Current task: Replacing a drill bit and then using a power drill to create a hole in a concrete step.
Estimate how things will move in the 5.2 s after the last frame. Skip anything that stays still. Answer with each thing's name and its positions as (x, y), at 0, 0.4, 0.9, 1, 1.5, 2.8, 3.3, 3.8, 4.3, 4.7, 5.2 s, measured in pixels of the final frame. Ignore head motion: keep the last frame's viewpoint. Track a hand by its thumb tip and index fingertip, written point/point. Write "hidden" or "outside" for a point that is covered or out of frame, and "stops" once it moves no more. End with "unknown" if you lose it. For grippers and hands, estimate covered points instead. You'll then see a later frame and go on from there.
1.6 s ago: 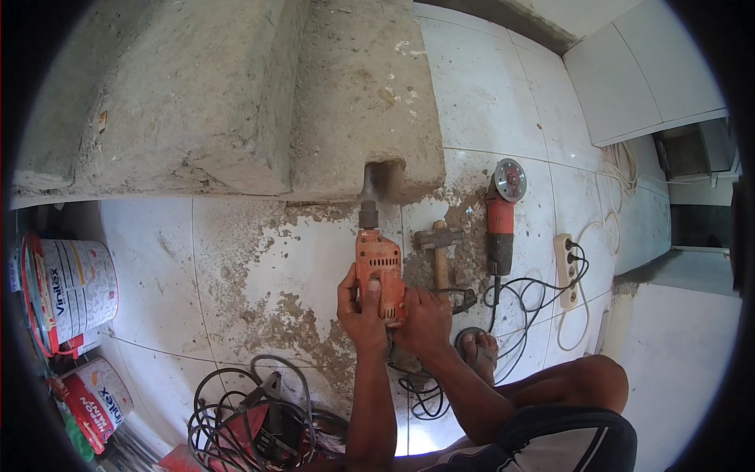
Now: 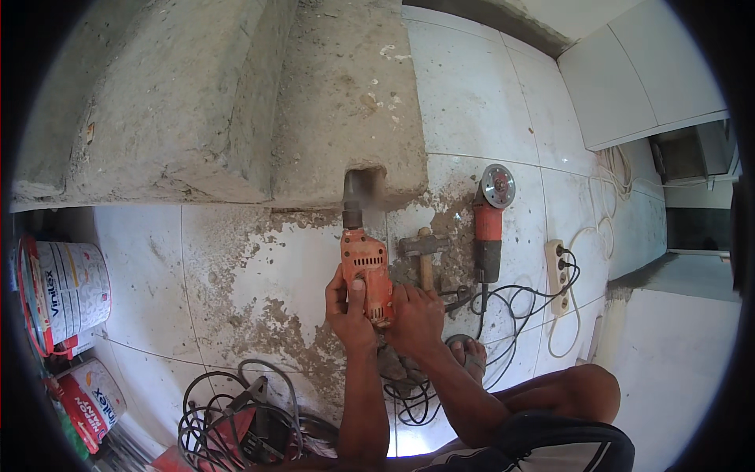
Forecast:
orange power drill: (366, 269) (364, 268) (364, 265) (366, 264) (365, 261) (365, 256) (365, 254) (364, 253) stops
left hand: (355, 280)/(344, 267) (355, 278)/(344, 264) (354, 275)/(343, 263) (355, 275)/(344, 263) (355, 272)/(344, 260) (353, 265)/(343, 254) (351, 262)/(345, 252) (351, 262)/(346, 251) (350, 260)/(347, 249) (348, 258)/(348, 247) (344, 257)/(346, 245)
right hand: (389, 322)/(397, 300) (390, 321)/(398, 299) (381, 318)/(397, 295) (382, 317)/(398, 295) (384, 313)/(397, 293) (384, 306)/(398, 286) (382, 306)/(398, 286) (383, 304)/(397, 283) (383, 302)/(398, 282) (383, 304)/(398, 281) (379, 308)/(397, 279)

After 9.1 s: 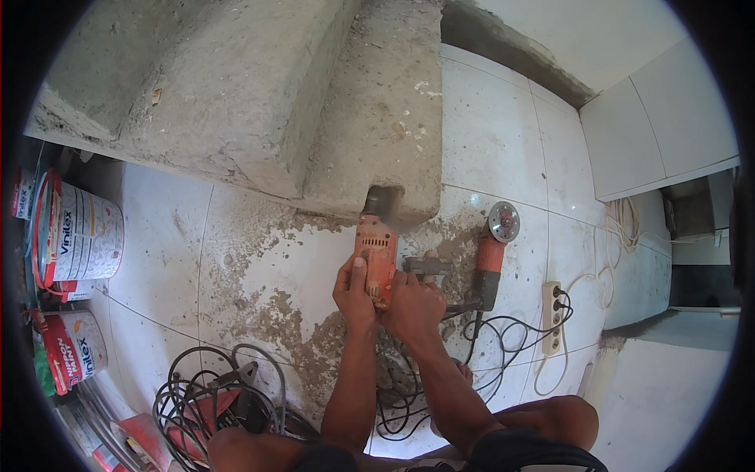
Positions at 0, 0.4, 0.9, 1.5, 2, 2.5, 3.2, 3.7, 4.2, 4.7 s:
left hand: (356, 260)/(362, 256) (360, 257)/(359, 252) (365, 258)/(355, 250) (367, 259)/(356, 250) (364, 256)/(358, 248) (362, 255)/(361, 247) (365, 252)/(359, 243) (369, 249)/(361, 239) (363, 247)/(366, 245) (365, 253)/(364, 249)

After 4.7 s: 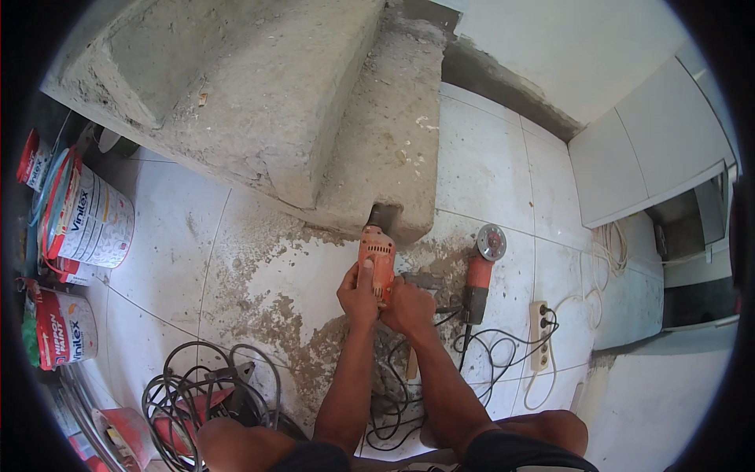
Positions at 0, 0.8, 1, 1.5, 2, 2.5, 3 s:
orange power drill: (376, 258) (373, 256) (376, 264) (371, 292) (353, 323) (298, 323) (265, 334)
left hand: (366, 263)/(365, 262) (363, 260)/(362, 256) (363, 267)/(362, 263) (357, 298)/(357, 291) (338, 328)/(348, 322) (280, 327)/(289, 323) (249, 337)/(250, 336)
right hand: (385, 309)/(399, 293) (381, 305)/(396, 289) (381, 310)/(397, 294) (376, 340)/(393, 319) (365, 372)/(382, 344) (441, 373)/(436, 352) (411, 340)/(425, 338)

